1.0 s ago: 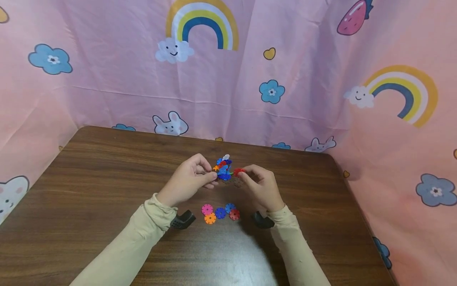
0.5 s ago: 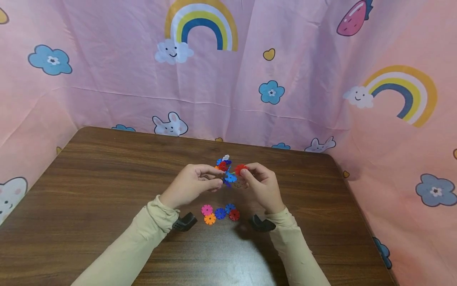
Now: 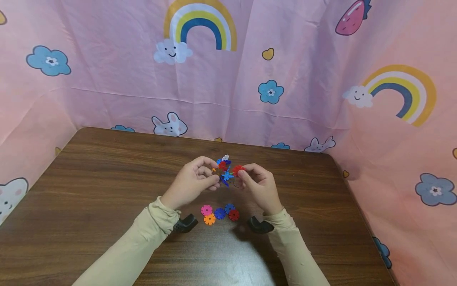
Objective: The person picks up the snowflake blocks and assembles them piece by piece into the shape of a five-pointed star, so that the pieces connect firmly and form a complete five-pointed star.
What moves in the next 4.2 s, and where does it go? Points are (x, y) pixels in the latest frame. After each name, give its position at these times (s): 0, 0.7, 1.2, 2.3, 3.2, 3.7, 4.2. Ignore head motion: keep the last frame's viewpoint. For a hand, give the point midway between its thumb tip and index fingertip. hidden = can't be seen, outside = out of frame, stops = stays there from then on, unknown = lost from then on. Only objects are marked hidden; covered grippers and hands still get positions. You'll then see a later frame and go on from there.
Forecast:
left hand: (213, 173) (217, 174) (218, 179) (222, 182) (221, 179) (222, 182) (222, 183)

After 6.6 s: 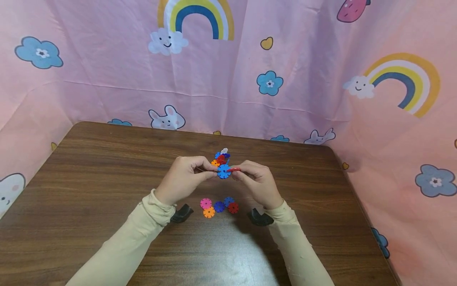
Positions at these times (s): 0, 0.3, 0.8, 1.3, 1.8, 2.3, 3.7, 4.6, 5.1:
blue and brown snowflake block assembly: (224, 172) (223, 171) (223, 173) (222, 174) (212, 180) (204, 186) hidden (207, 181) (207, 181)
red snowflake block: (233, 170) (233, 170) (233, 170) (231, 171) (220, 176) (213, 185) (214, 173) stops
pink snowflake block: (206, 203) (206, 203) (206, 203) (206, 203) (206, 203) (206, 203) (219, 186) (218, 171) (218, 169)
brown snowflake block: hidden hidden hidden hidden hidden hidden (241, 182) (232, 172) (231, 171)
left hand: (210, 174) (211, 172) (211, 174) (209, 175) (200, 177) (195, 179) (213, 190) (211, 173) (212, 170)
right hand: (224, 172) (223, 172) (224, 174) (223, 175) (228, 175) (226, 177) (234, 181) (226, 173) (224, 173)

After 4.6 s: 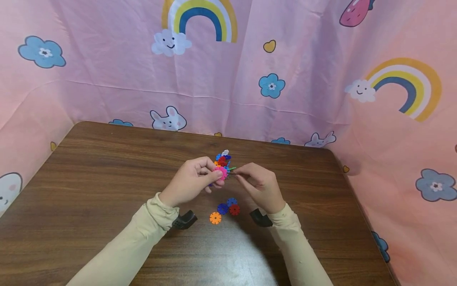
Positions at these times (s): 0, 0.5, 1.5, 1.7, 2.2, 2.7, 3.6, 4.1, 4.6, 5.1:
pink snowflake block: (221, 173) (220, 171) (219, 179) (219, 180) (221, 175) (207, 161) (211, 164) (206, 158) (210, 162) (222, 178)
dark blue snowflake block: (223, 209) (223, 209) (223, 209) (223, 209) (223, 209) (222, 208) (224, 205) (237, 174) (244, 162) (238, 171)
left hand: (213, 175) (214, 172) (212, 181) (213, 181) (215, 177) (202, 162) (205, 166) (202, 160) (204, 163) (216, 181)
right hand: (227, 175) (226, 175) (220, 182) (219, 181) (221, 177) (218, 201) (219, 204) (228, 177) (237, 162) (231, 171)

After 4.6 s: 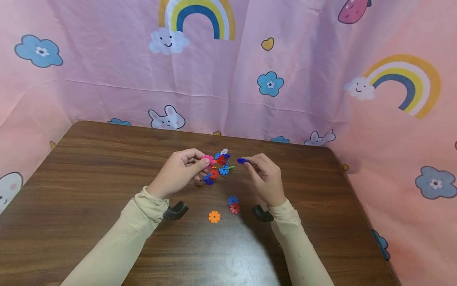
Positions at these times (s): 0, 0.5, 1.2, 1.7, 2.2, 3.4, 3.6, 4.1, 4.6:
pink snowflake block: (208, 160) (220, 177) stops
dark blue snowflake block: (243, 160) (236, 170) (230, 176) (231, 175) (229, 176) (234, 173) (234, 171) (234, 174) (232, 175)
brown snowflake block: hidden hidden hidden hidden hidden hidden hidden (231, 183) (224, 177)
left hand: (202, 162) (215, 180) (215, 180) (216, 180) (214, 180) (216, 174) stops
right hand: (236, 161) (230, 170) (225, 175) (225, 175) (222, 176) (226, 174) (228, 172) (226, 175) (223, 177)

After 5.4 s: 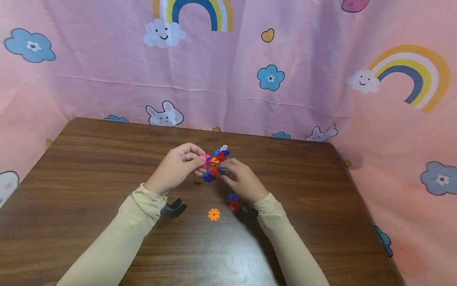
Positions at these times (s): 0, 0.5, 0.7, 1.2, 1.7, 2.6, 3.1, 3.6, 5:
blue and brown snowflake block assembly: (206, 177) (206, 177) (206, 177) (208, 178) (202, 178) (228, 186) (231, 185) (232, 169) (247, 162)
red snowflake block: (214, 172) (214, 172) hidden hidden hidden hidden hidden (226, 170) (235, 169)
pink snowflake block: (205, 160) (208, 166) (207, 164) (206, 164) (206, 163) (206, 166) (209, 169) (210, 170) (216, 173)
dark blue snowflake block: (212, 158) (215, 161) (214, 159) (213, 160) (212, 160) (210, 156) (214, 162) (217, 163) (223, 170)
left hand: (198, 158) (199, 163) (199, 162) (198, 161) (200, 157) (199, 157) (204, 165) (205, 165) (214, 172)
right hand: (211, 172) (208, 176) (205, 179) (203, 176) (195, 180) (220, 186) (218, 188) (224, 169) (230, 165)

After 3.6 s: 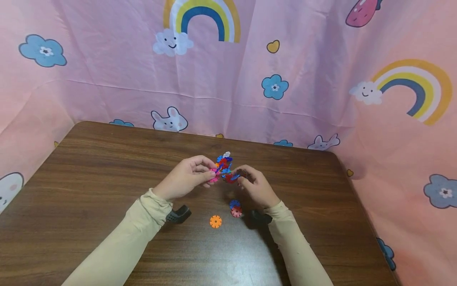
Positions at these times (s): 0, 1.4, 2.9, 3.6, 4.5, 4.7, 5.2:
blue and brown snowflake block assembly: (235, 176) (250, 170) (248, 167) (243, 163) (243, 162) stops
red snowflake block: (228, 177) (238, 176) (238, 171) (236, 172) (234, 169) stops
dark blue snowflake block: (221, 170) (226, 177) (227, 174) stops
left hand: (209, 172) (217, 178) (219, 173) stops

